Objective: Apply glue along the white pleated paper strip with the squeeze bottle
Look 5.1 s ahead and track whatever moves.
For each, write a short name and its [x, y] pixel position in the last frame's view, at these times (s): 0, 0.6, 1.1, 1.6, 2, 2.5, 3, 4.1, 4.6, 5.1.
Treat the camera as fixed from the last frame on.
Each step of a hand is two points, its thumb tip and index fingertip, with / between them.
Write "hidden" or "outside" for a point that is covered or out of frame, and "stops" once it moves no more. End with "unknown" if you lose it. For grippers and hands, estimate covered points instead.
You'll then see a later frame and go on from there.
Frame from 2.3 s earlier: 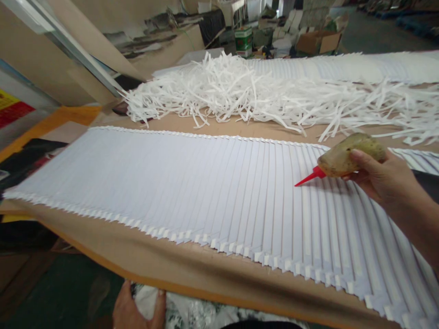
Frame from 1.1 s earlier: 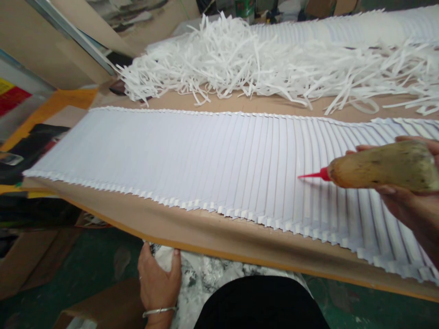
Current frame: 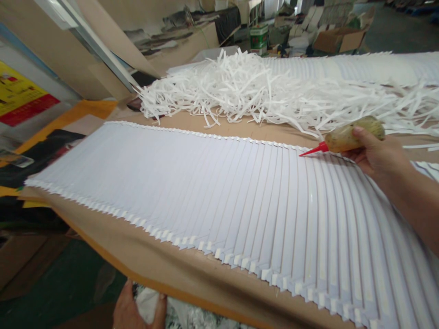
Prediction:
yellowish glue squeeze bottle with red nozzle: [350, 136] [365, 165] [372, 213] [382, 183] [390, 156] [344, 135] [343, 140] hidden hidden [337, 134]
right hand: [350, 130]/[354, 126] [365, 159]/[365, 155] [373, 210]/[374, 202] unknown

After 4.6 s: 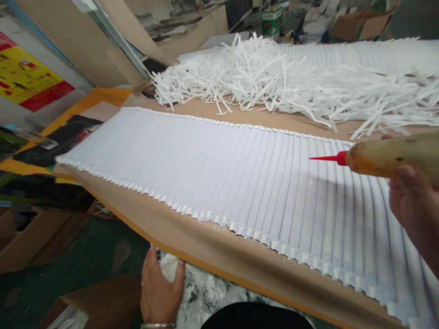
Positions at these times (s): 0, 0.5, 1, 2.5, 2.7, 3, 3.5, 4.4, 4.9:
yellowish glue squeeze bottle with red nozzle: hidden [351, 121] [345, 125] [374, 205] [378, 146] [345, 124] [340, 121] [344, 162] [355, 162]

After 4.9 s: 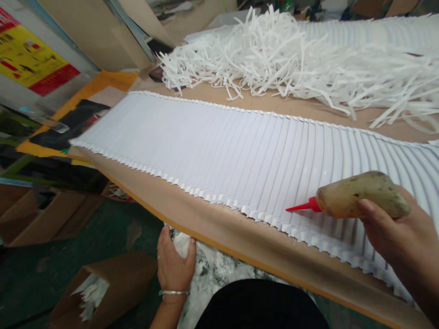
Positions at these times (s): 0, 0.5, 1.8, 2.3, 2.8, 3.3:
yellowish glue squeeze bottle with red nozzle: [377, 149] [392, 148] [353, 122] [352, 153] [364, 140] [379, 126]

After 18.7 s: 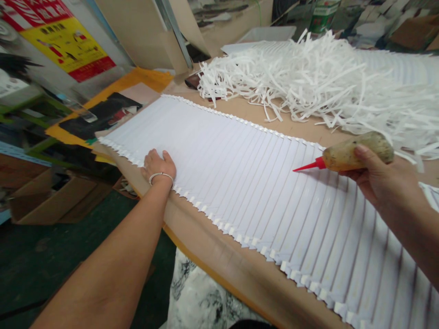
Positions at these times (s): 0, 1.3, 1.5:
yellowish glue squeeze bottle with red nozzle: [353, 154] [377, 146] [383, 145]

